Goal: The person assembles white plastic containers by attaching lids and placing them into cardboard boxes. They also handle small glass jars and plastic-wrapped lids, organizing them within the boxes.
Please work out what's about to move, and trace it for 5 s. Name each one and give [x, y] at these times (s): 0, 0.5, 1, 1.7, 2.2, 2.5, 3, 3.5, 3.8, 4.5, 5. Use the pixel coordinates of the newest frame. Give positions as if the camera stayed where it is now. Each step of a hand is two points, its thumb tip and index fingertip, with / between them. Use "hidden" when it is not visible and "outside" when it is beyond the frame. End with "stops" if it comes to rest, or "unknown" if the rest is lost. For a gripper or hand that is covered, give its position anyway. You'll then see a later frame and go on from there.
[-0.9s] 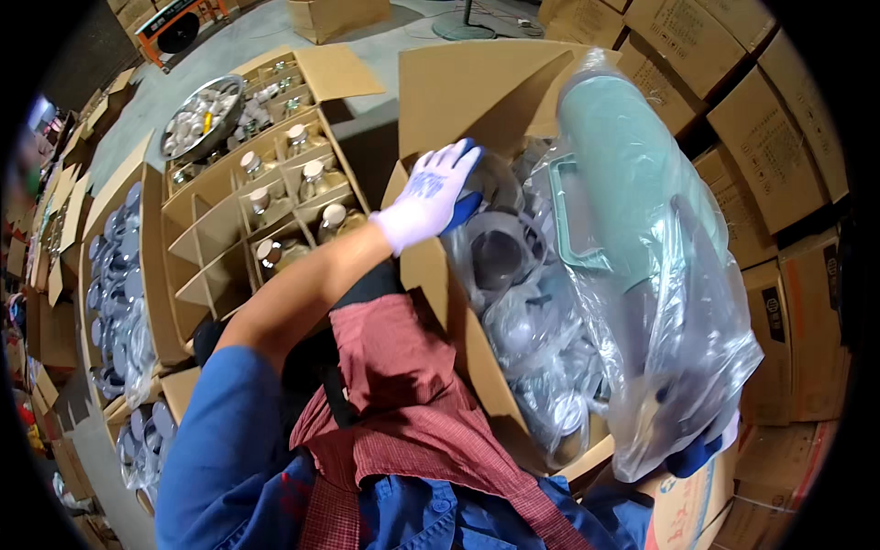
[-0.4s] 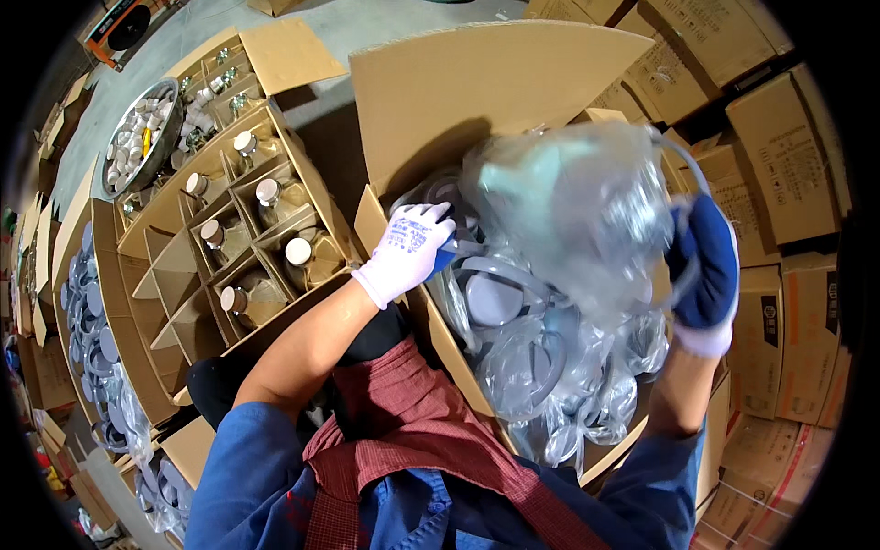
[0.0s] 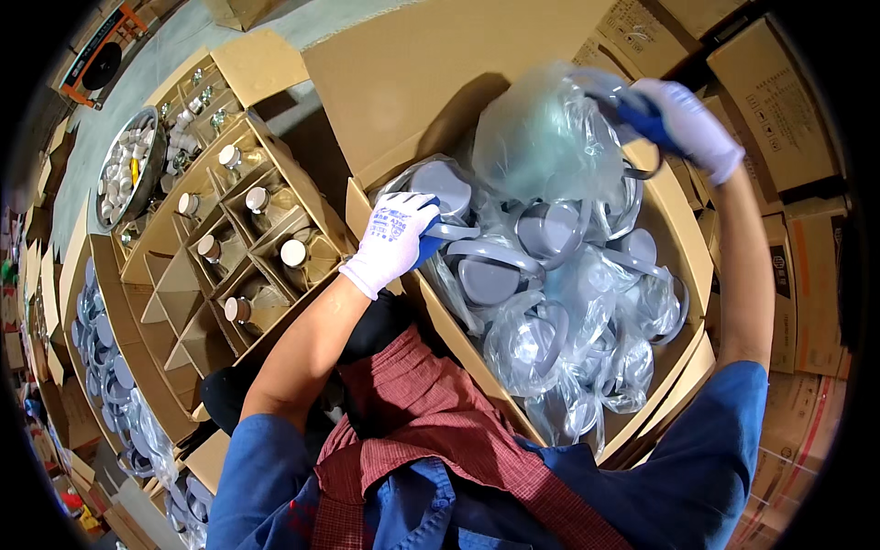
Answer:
green thermos in clear plastic bag: [554, 137] [528, 141] stops
white thermos shell with gray handle: [549, 234] [553, 231] hidden [188, 517] [178, 406] [171, 377] [279, 388] [279, 388] [279, 388] [279, 388] [306, 465]
gray plastic screw-on end cap: hidden hidden hidden [157, 399] [150, 328] [171, 253] [269, 224] [259, 239] [252, 251] [96, 256] [143, 410]
silvered glass flask liner: [223, 253] [223, 253] [223, 253] [223, 253] [223, 253] [212, 258] [192, 268] [81, 374] [162, 398] [156, 410] hidden
left hand: [432, 233]/[433, 214] [320, 282]/[315, 265] [253, 292]/[254, 261] [124, 424]/[111, 379] [135, 371]/[106, 314] [116, 256]/[126, 228] [182, 251]/[167, 229] unknown
right hand: [627, 109]/[623, 106] [550, 219]/[578, 205] unknown

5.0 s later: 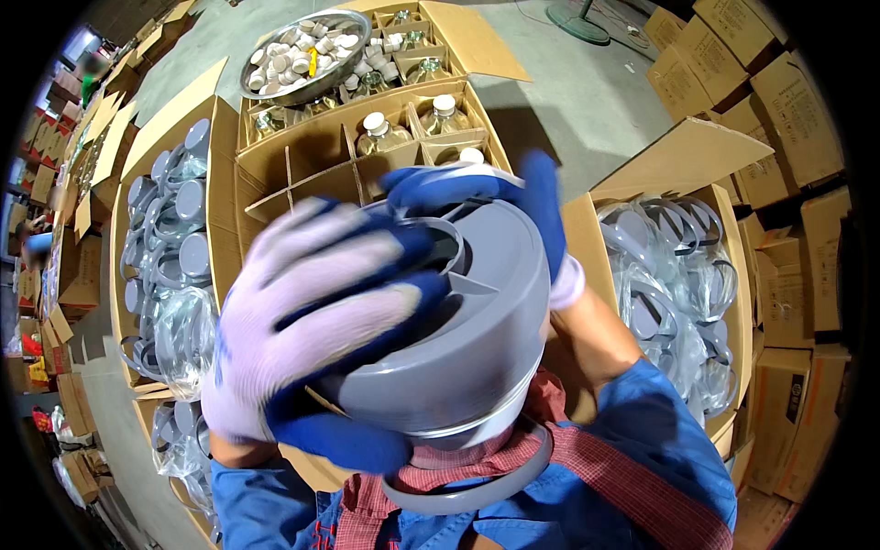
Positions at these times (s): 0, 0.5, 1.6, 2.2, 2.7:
white thermos shell with gray handle: [461, 433] [460, 406] [413, 377] [392, 368] [386, 365]
gray plastic screw-on end cap: [440, 309] [435, 324] [354, 339] [335, 337] [353, 274]
left hand: [416, 409]/[400, 278] [459, 411]/[401, 317] [293, 315]/[304, 265] [254, 342]/[278, 268] [327, 292]/[311, 249]
right hand: [515, 194]/[421, 190] [481, 373]/[495, 232] [459, 299]/[424, 259] [438, 270]/[402, 241] [710, 261]/[717, 237]

